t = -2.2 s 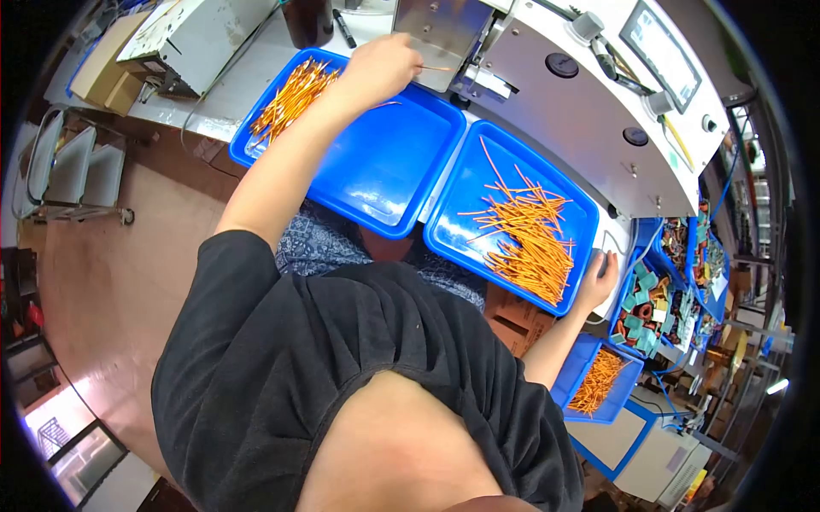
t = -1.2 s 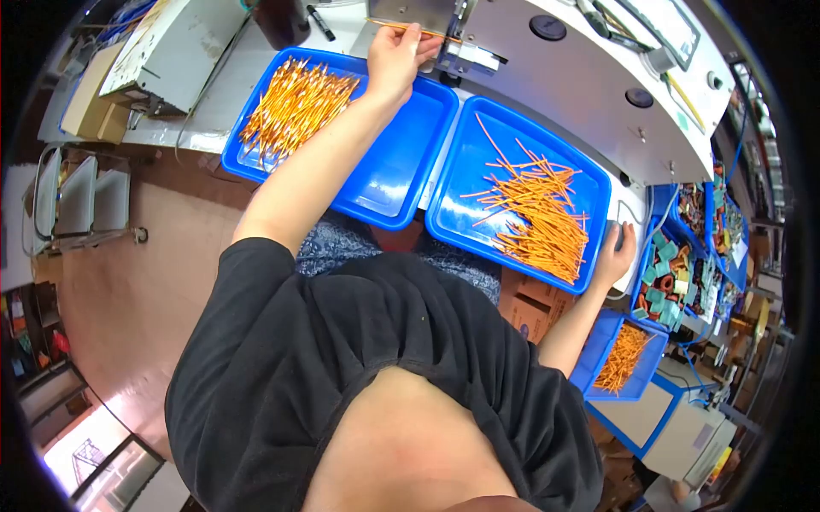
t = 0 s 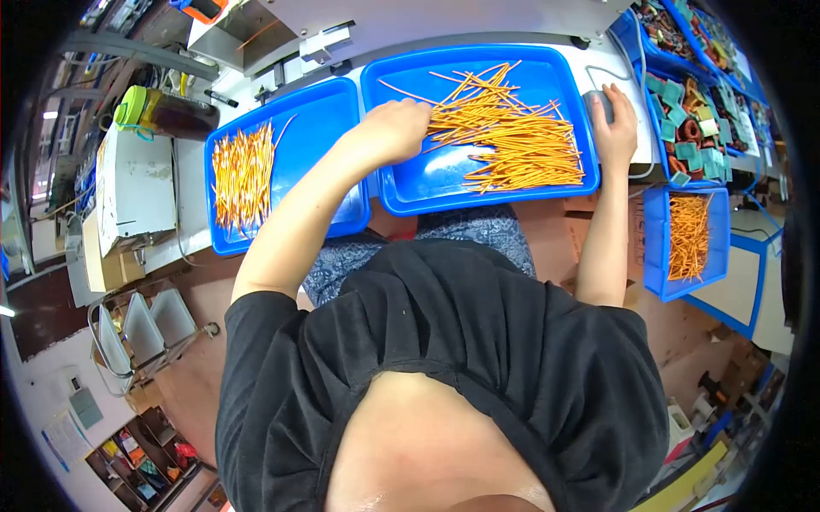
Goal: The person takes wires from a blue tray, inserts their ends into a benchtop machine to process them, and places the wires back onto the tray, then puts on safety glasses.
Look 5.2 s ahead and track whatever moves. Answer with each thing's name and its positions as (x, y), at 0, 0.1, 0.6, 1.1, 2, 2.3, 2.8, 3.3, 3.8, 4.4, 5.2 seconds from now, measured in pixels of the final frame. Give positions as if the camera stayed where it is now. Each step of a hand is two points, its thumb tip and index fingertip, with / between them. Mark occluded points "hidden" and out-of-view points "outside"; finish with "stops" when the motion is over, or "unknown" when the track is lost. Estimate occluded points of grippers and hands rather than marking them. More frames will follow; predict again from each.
bunch of orange wires: hidden hidden (417, 114) (433, 116) (237, 64) (249, 48) (252, 41) (257, 72) (278, 152) (240, 75) (278, 66)
orange wire: hidden hidden hidden hidden (317, 132) (317, 132) (317, 132) (317, 132) (276, 137) hidden hidden
orange wire: hidden hidden hidden hidden (267, 74) (277, 57) (275, 54) (248, 35) (248, 35) (248, 35) (250, 61)
left hand: (417, 128)/(415, 121) (413, 123)/(409, 119) (399, 121)/(394, 119) (421, 126)/(419, 125) (245, 86)/(254, 88) (257, 63)/(261, 63) (260, 57)/(259, 57) (261, 90)/(260, 94) (276, 161)/(268, 159) (241, 80)/(246, 80) (261, 75)/(256, 55)

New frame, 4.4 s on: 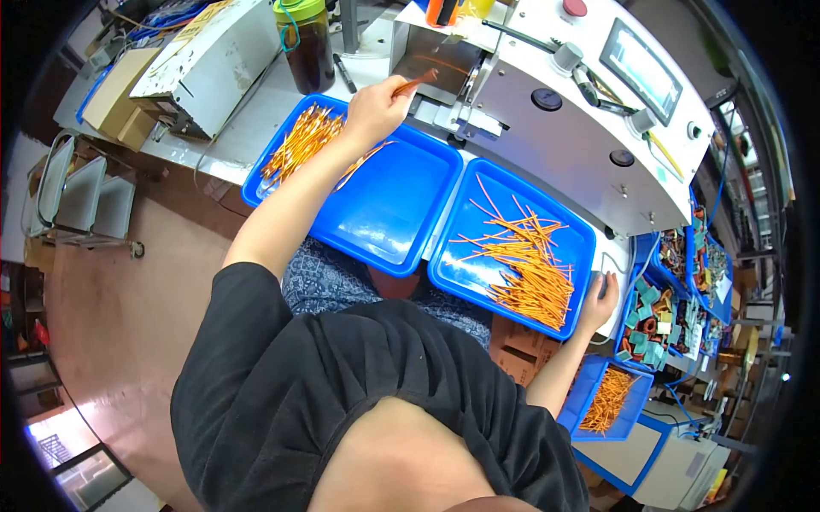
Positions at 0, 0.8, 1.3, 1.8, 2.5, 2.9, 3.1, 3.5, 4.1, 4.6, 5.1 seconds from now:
bunch of orange wires: (411, 84) (442, 108) (386, 74) (418, 72) (438, 130) (442, 208) (431, 173) (397, 149) (369, 81) (431, 69) (441, 73)
orange wire: (441, 61) (427, 82) (418, 96) (440, 97) (438, 60) stops
orange wire: hidden hidden hidden hidden hidden hidden hidden hidden (392, 107) (440, 101) (442, 97)
left hand: (411, 90)/(408, 92) (424, 100)/(438, 85) (414, 92)/(419, 99) (436, 90)/(436, 91) (419, 133)/(411, 145) (423, 220)/(424, 229) (415, 192)/(418, 198) (393, 168)/(393, 170) (376, 96)/(363, 104) (431, 89)/(410, 88) (446, 91)/(426, 94)

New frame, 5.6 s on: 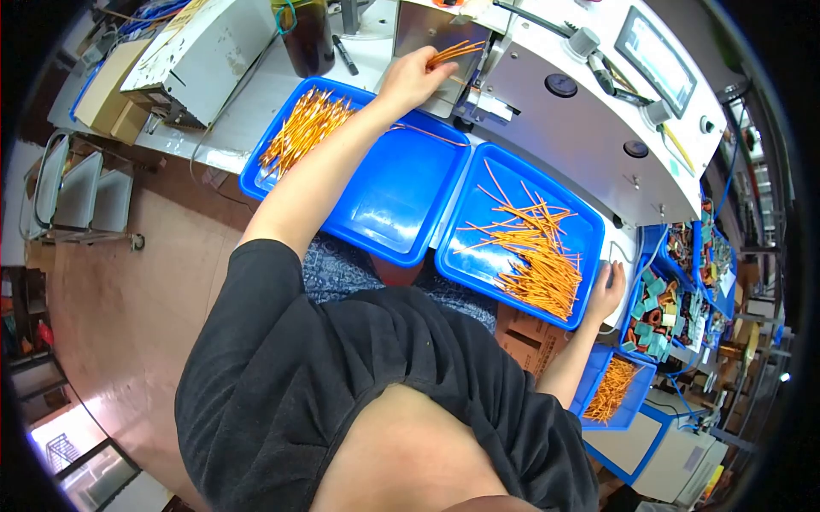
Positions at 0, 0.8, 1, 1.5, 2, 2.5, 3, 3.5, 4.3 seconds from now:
bunch of orange wires: (454, 52) (428, 159) (373, 149) (429, 63) (452, 86) (422, 88) (421, 62) (427, 57) (375, 132)
orange wire: (433, 134) (421, 153) hidden hidden hidden hidden hidden hidden hidden
orange wire: (449, 67) (448, 47) (448, 47) (448, 47) (448, 47) (447, 95) (454, 85) (462, 83) (443, 149)
left hand: (451, 66)/(432, 68) (407, 154)/(407, 151) (359, 150)/(355, 146) (421, 67)/(423, 71) (443, 77)/(451, 54) (429, 87)/(430, 84) (443, 71)/(456, 79) (445, 69)/(458, 75) (382, 142)/(402, 152)

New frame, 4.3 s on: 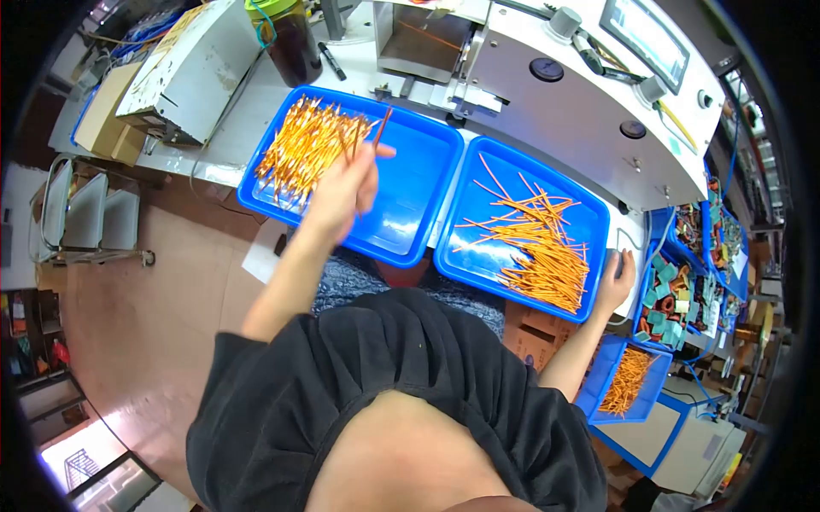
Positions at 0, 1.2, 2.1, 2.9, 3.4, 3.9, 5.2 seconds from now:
bunch of orange wires: (360, 136) (326, 199) (401, 86) (432, 59) (429, 60) (396, 39) (250, 210)
orange wire: hidden hidden (422, 97) (447, 80) (447, 81) (436, 127) (436, 127)
left hand: (368, 145)/(389, 154) (328, 186)/(309, 201) (398, 89)/(377, 87) (438, 71)/(413, 64) (434, 70)/(413, 63) (392, 45)/(395, 39) (251, 200)/(259, 194)

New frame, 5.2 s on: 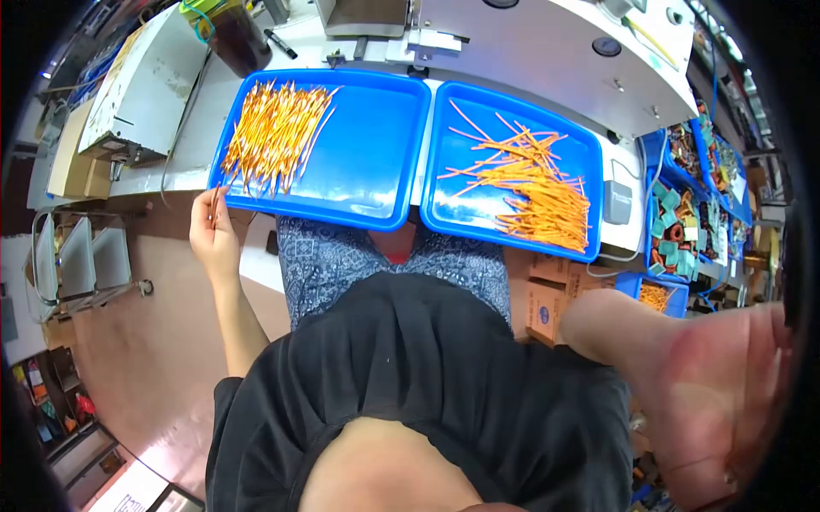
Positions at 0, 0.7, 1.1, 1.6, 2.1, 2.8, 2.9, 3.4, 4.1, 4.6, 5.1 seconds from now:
bunch of orange wires: (215, 205) (148, 255) (97, 271) (37, 246) hidden hidden hidden hidden (78, 383) (97, 361) (112, 363)
glasses with yellow-green arms: hidden hidden hidden hidden outside (257, 2) outside (182, 9) (195, 26) (197, 31) outside
left hand: (214, 194)/(222, 187) (73, 393)/(69, 348) (59, 413)/(49, 371) (39, 398)/(30, 361) unknown

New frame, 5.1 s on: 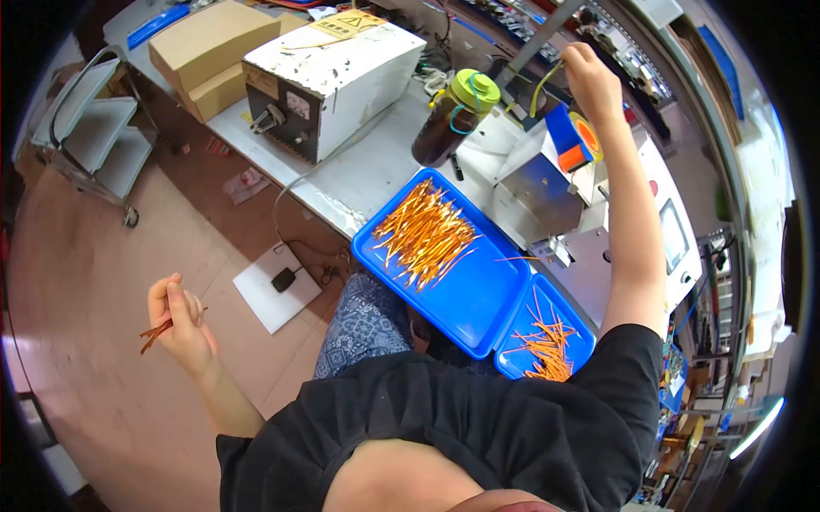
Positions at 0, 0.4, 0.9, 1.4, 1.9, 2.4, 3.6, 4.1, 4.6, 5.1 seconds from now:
bunch of orange wires: (158, 333) (168, 310) (181, 308) (192, 302) (200, 295) (159, 276) (210, 280) (209, 286) (302, 325) (547, 324)
glasses with yellow-green arms: (545, 84) (581, 104) (575, 109) (574, 108) hidden hidden hidden hidden (514, 126) (676, 357)
left hand: (170, 284)/(178, 276) (184, 271)/(192, 265) (196, 272)/(204, 268) (205, 270)/(213, 264) (216, 265)/(222, 260) (185, 224)/(198, 217) (218, 267)/(223, 271) (219, 292)/(223, 288) (305, 337)/(309, 343) (537, 331)/(530, 322)
right hand: (571, 63)/(566, 57) (624, 108)/(621, 103) (602, 140)/(600, 133) (602, 132)/(602, 129) (598, 126)/(598, 124) (571, 91)/(567, 79) (481, 93)/(483, 89) (515, 93)/(519, 93) (543, 122)/(548, 120) (684, 392)/(688, 378)

